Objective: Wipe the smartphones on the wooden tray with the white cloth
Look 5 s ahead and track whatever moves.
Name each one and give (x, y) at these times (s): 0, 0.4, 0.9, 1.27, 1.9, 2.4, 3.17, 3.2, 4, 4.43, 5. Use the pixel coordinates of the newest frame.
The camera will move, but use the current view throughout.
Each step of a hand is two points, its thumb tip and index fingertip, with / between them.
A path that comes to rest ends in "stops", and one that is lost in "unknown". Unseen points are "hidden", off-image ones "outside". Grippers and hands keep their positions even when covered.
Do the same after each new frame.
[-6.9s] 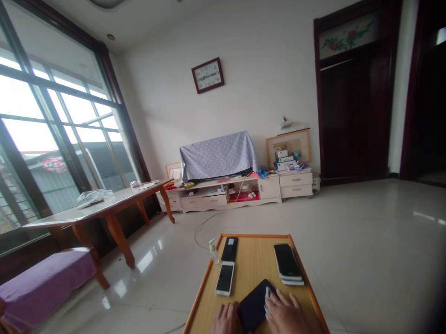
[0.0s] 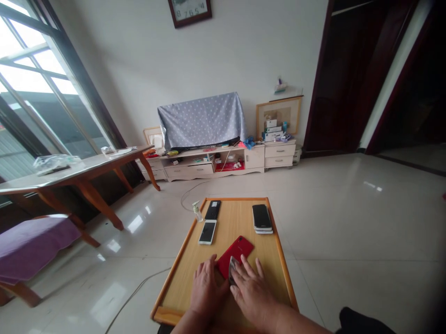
white cloth: (232, 266) (237, 253) (215, 263) (233, 239) (240, 241) (246, 242) (221, 257) (221, 259) (230, 242) (224, 255) (224, 263)
right hand: (234, 282)/(230, 264) (235, 268)/(232, 254) (219, 276)/(210, 270) (232, 248)/(231, 239) (238, 251)/(238, 240) (243, 253)/(242, 244) (222, 271)/(218, 260) (221, 274)/(215, 264) (229, 251)/(227, 242) (226, 271)/(221, 256) (224, 279)/(219, 266)

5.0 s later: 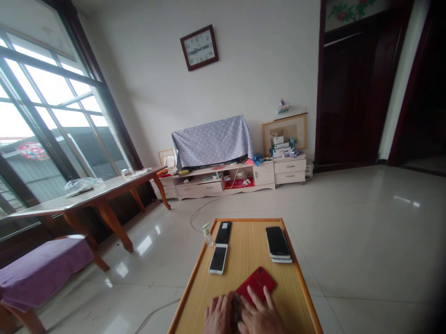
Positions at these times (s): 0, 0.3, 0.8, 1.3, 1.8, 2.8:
white cloth: (238, 300) (268, 279) (263, 284) (233, 302) (231, 296) (251, 268)
left hand: (236, 323)/(234, 294) (239, 326)/(235, 296) (238, 326)/(235, 297) (234, 320)/(227, 289) (233, 318)/(225, 285) (245, 320)/(242, 290)
right hand: (239, 323)/(233, 304) (266, 297)/(265, 280) (263, 304)/(258, 287) (238, 324)/(228, 312) (235, 305)/(228, 294) (253, 281)/(250, 267)

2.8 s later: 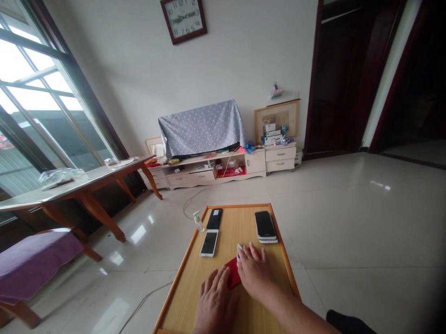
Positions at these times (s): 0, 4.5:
red smartphone: (234, 272) (226, 280)
white cloth: (239, 250) (213, 291)
left hand: (232, 296)/(230, 271) (208, 312)/(208, 280)
right hand: (240, 262)/(238, 249) (219, 296)/(214, 284)

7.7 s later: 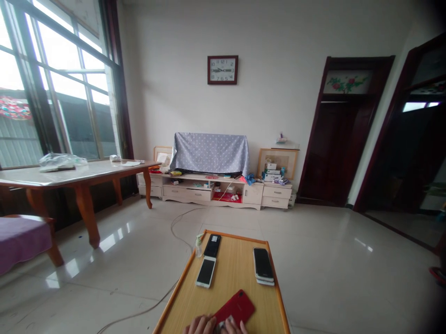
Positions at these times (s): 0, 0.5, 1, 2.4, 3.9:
white cloth: hidden hidden (215, 310) (243, 313) outside

